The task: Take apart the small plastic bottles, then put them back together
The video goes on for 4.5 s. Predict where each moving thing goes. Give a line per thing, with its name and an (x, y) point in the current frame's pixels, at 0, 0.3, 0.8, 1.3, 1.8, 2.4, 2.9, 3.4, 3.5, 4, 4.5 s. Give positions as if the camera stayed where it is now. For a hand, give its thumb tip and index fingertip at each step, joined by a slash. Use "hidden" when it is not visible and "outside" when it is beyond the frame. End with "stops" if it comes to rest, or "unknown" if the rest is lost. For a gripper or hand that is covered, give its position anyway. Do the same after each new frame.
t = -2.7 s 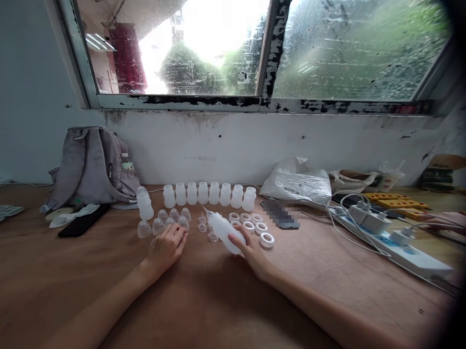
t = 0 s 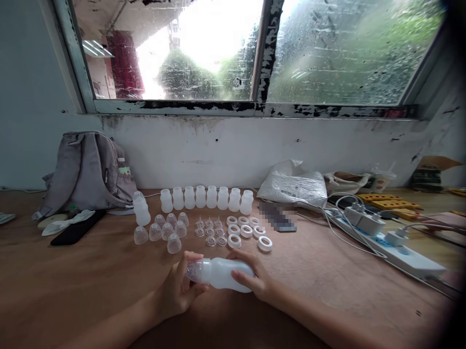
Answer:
frosted baby bottle with collar and teat: (226, 274) (227, 275) (225, 269) (224, 270) (214, 246) (158, 196) (154, 203) stops
clear dome cap: (195, 271) (196, 271) (195, 264) (195, 263) (191, 232) (156, 182) (151, 190) stops
clear silicone teat: (210, 240) (210, 240) (210, 240) (210, 240) (210, 240) (210, 240) (210, 240) (210, 240) (210, 240) (211, 241) (215, 261)
left hand: (205, 286)/(201, 260) (207, 286)/(202, 260) (206, 274)/(201, 254) (205, 274)/(200, 254) (197, 230)/(195, 224) (164, 185)/(161, 178) (159, 193)/(155, 187) (174, 195)/(175, 193) (189, 215)/(190, 214) (213, 254)/(219, 242) (213, 278)/(222, 269)
right hand: (231, 271)/(230, 270) (233, 266)/(230, 269) (229, 260)/(227, 266) (227, 260)/(226, 267) (225, 250)/(220, 244) (223, 252)/(220, 250) (220, 257)/(219, 262) (223, 254)/(222, 259) (228, 249)/(226, 252) (236, 246)/(235, 242) (230, 247)/(230, 234)

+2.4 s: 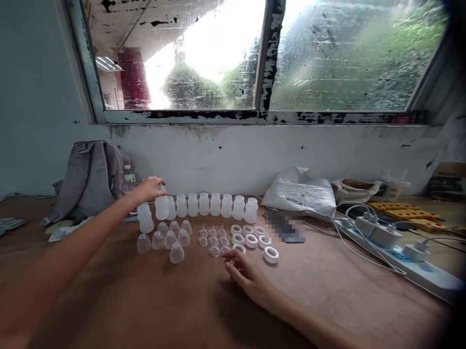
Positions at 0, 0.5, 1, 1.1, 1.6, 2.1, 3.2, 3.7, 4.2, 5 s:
frosted baby bottle with collar and teat: (162, 206) (157, 211) stops
clear dome cap: (160, 189) (155, 196) stops
white screw ring: (239, 249) (239, 249) (239, 249) (239, 249) (239, 251) (240, 258) (219, 272) (214, 249) (216, 253) (216, 258)
clear silicone teat: (214, 250) (214, 250) (214, 250) (214, 250) (215, 251) (219, 273) (216, 270) (213, 250) (215, 255) (214, 259)
left hand: (167, 192)/(165, 185) (163, 200)/(159, 193) (178, 202)/(178, 200) (192, 223)/(193, 222) (216, 265)/(222, 252) (216, 291)/(226, 282) (218, 258)/(218, 263) (209, 251)/(214, 245) (214, 258)/(216, 252) (215, 265)/(214, 258)
right hand: (227, 263)/(223, 261) (224, 268)/(223, 273) (227, 265)/(226, 270) (231, 259)/(230, 263) (240, 257)/(240, 252) (234, 258)/(234, 244) (222, 275)/(219, 265) (219, 253)/(219, 251) (217, 253)/(219, 252) (217, 257)/(215, 254)

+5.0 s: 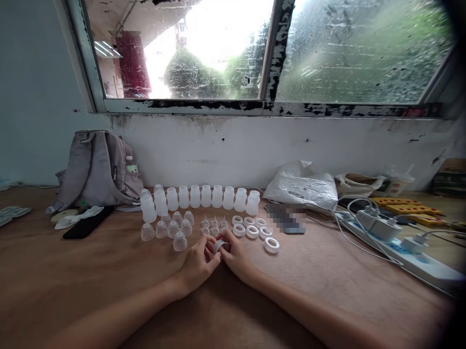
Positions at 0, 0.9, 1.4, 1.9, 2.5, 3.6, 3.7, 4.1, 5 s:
frosted bottle body: (173, 200) (173, 198) (180, 195) (223, 246) (223, 250) stops
white screw ring: (220, 246) (233, 246) (233, 247) (238, 234) (222, 233) stops
clear silicone teat: (218, 247) (228, 241) (228, 241) (234, 231) (222, 225) stops
left hand: (218, 253)/(217, 246) (181, 197)/(175, 189) (184, 189)/(180, 188) (223, 239)/(223, 231) (227, 252)/(225, 235) (228, 253)/(226, 237) (228, 253)/(225, 237) (227, 254)/(225, 238) (229, 254)/(222, 243)
right hand: (221, 246)/(219, 243) (235, 237)/(232, 233) (235, 237)/(232, 233) (244, 229)/(239, 230) (226, 232)/(222, 228) (227, 228)/(224, 225) (227, 226)/(226, 228) (225, 229)/(223, 226) (220, 241)/(222, 232)

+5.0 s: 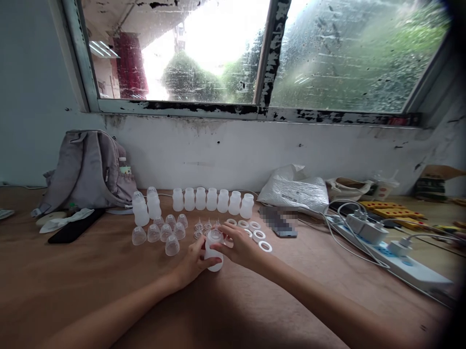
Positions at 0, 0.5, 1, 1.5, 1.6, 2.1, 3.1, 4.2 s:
clear dome cap: (172, 246) (173, 247) (181, 237) (185, 244) (187, 249) (190, 254) (194, 258) (187, 253)
frosted bottle body: (214, 256) (215, 257) (222, 253) (219, 261) (220, 262) (220, 262) (223, 264) (216, 267)
white screw ring: (214, 238) (216, 240) (212, 236) (202, 252) (200, 253) (200, 256) (203, 260) (195, 257)
clear silicone teat: (214, 232) (217, 232) (206, 229) (193, 248) (192, 250) (192, 254) (195, 258) (188, 253)
left hand: (220, 259)/(214, 248) (177, 241)/(180, 231) (178, 240)/(176, 233) (181, 246)/(181, 236) (184, 250)/(186, 240) (188, 255)/(190, 246) (193, 259)/(190, 252) (189, 252)/(190, 243)
right hand: (212, 246)/(214, 237) (214, 266)/(216, 238) (224, 252)/(220, 244) (220, 261)/(216, 251) (220, 263)/(215, 252) (218, 267)/(214, 251) (222, 272)/(216, 254) (215, 277)/(213, 259)

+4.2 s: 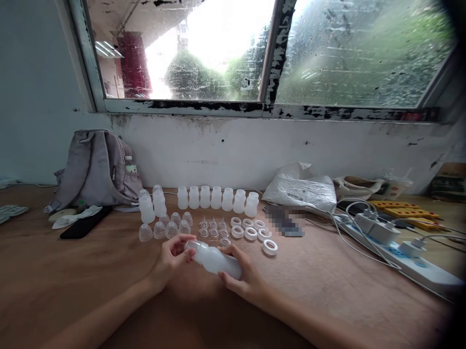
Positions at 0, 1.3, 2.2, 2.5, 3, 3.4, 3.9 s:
clear dome cap: (194, 249) (170, 184) (172, 181) (170, 187) stops
frosted bottle body: (222, 264) (171, 199) stops
white screw ring: (202, 253) hidden hidden (171, 191) stops
clear silicone teat: (194, 249) hidden hidden (170, 187) stops
white screw ring: (237, 232) (237, 232) (237, 232) (237, 232) (237, 235) (236, 237) (222, 252)
clear silicone teat: (225, 241) (225, 241) (225, 241) (225, 241) (225, 245) (221, 257) (218, 252)
left hand: (196, 248)/(196, 239) (176, 186)/(172, 182) (179, 183)/(177, 177) (219, 232)/(223, 225) (226, 260)/(231, 239) (219, 269)/(225, 254) (211, 253)/(213, 245)
right hand: (222, 273)/(219, 255) (231, 248)/(228, 243) (232, 248)/(228, 244) (246, 240)/(237, 233) (245, 241)/(239, 236) (240, 240)/(237, 238) (226, 259)/(222, 242)

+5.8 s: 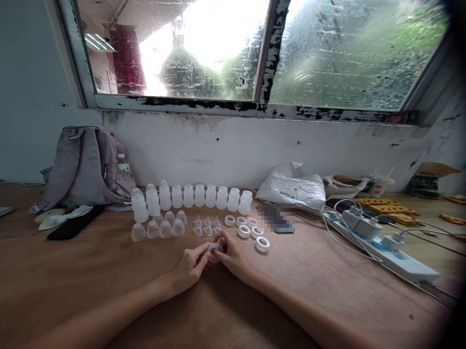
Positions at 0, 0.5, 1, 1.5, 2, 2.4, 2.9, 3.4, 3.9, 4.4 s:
frosted bottle body: (177, 197) (177, 197) (177, 197) (177, 197) (177, 197) (178, 196) (180, 195) (210, 241) (217, 248) (218, 251)
white screw ring: (214, 252) (213, 252) (216, 252) (213, 247) (231, 233) (230, 236) (227, 239) (228, 233) (233, 229) (223, 231)
clear silicone teat: (213, 253) (211, 252) (208, 251) (206, 248) (226, 238) (225, 237) (225, 239) (225, 233) (232, 226) (224, 228)
left hand: (211, 255)/(219, 246) (210, 255)/(214, 244) (210, 246)/(213, 238) (210, 247)/(211, 243) (190, 230)/(187, 233) (182, 196)/(182, 190) (180, 188)/(179, 188) (206, 233)/(207, 235) (223, 258)/(217, 232) (224, 260)/(225, 237)
right hand: (216, 250)/(216, 245) (217, 251)/(214, 247) (216, 250)/(217, 246) (211, 253)/(212, 239) (225, 236)/(230, 232) (225, 238)/(227, 232) (223, 243)/(226, 230) (226, 239)/(224, 230) (231, 232)/(228, 225) (224, 239)/(221, 226)

